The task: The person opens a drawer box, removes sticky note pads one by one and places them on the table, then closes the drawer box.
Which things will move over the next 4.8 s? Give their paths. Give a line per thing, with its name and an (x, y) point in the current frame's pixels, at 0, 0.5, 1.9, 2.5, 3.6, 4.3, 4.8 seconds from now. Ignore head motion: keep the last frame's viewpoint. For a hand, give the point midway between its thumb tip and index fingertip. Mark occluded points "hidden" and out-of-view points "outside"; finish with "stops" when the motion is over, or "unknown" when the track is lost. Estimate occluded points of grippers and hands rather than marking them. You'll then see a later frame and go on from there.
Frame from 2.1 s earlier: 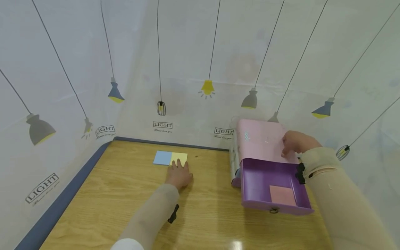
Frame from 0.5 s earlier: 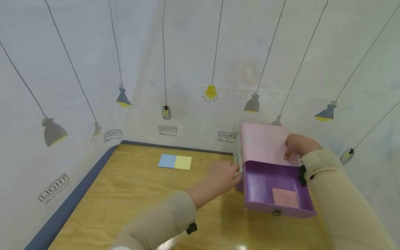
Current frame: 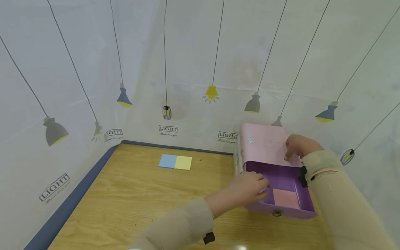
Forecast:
pink sticky note pad: (286, 199) (286, 199) (285, 197) (284, 195) (284, 195) (283, 190) (267, 178)
left hand: (264, 186) (271, 192) (273, 189) (273, 190) (277, 189) (272, 180) (256, 168)

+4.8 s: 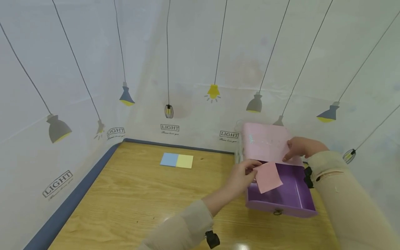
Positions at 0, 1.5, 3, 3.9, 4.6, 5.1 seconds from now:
pink sticky note pad: (268, 177) (200, 186) (201, 177) (201, 168) (201, 162) (200, 162)
left hand: (257, 166) (199, 182) (205, 185) (208, 177) (208, 171) (207, 172)

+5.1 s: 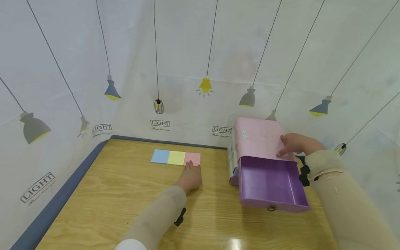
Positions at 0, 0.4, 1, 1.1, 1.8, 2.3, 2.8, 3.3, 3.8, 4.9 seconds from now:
purple plastic drawer: (272, 183) (272, 183) (272, 183) (272, 183) (272, 183) (272, 183) (272, 183) (272, 179) (273, 175) (267, 163)
left hand: (200, 168) (200, 168) (206, 167) (208, 165) (228, 159) (251, 175) (252, 187) unknown

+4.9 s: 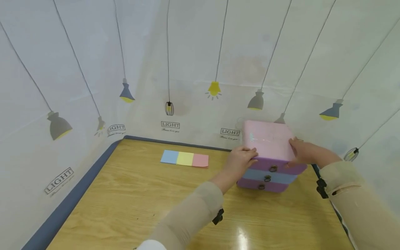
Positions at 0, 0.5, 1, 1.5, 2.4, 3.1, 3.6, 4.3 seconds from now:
left hand: (257, 156) (256, 155) (256, 155) (255, 155) (256, 153) (257, 160) (259, 183) (264, 187)

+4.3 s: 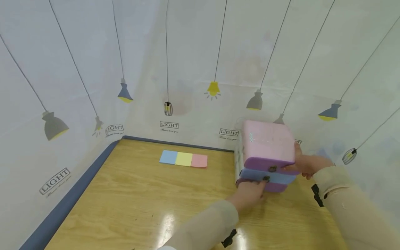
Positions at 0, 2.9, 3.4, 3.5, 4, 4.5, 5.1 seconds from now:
blue plastic drawer: (268, 177) (270, 192) (271, 196) stops
left hand: (263, 187) (270, 217) (271, 223) (271, 223) (273, 227) (272, 229) (280, 223)

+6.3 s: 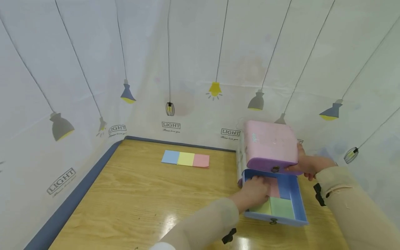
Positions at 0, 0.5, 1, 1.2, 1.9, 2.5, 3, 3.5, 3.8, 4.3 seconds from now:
pink sticky note pad: (271, 187) (271, 187) (272, 187) (272, 187) (275, 189) (278, 194) (275, 188) (252, 177) (241, 181) (212, 182)
left hand: (263, 189) (262, 190) (263, 187) (262, 185) (267, 181) (266, 191) (263, 184) (244, 173) (233, 177) (207, 176)

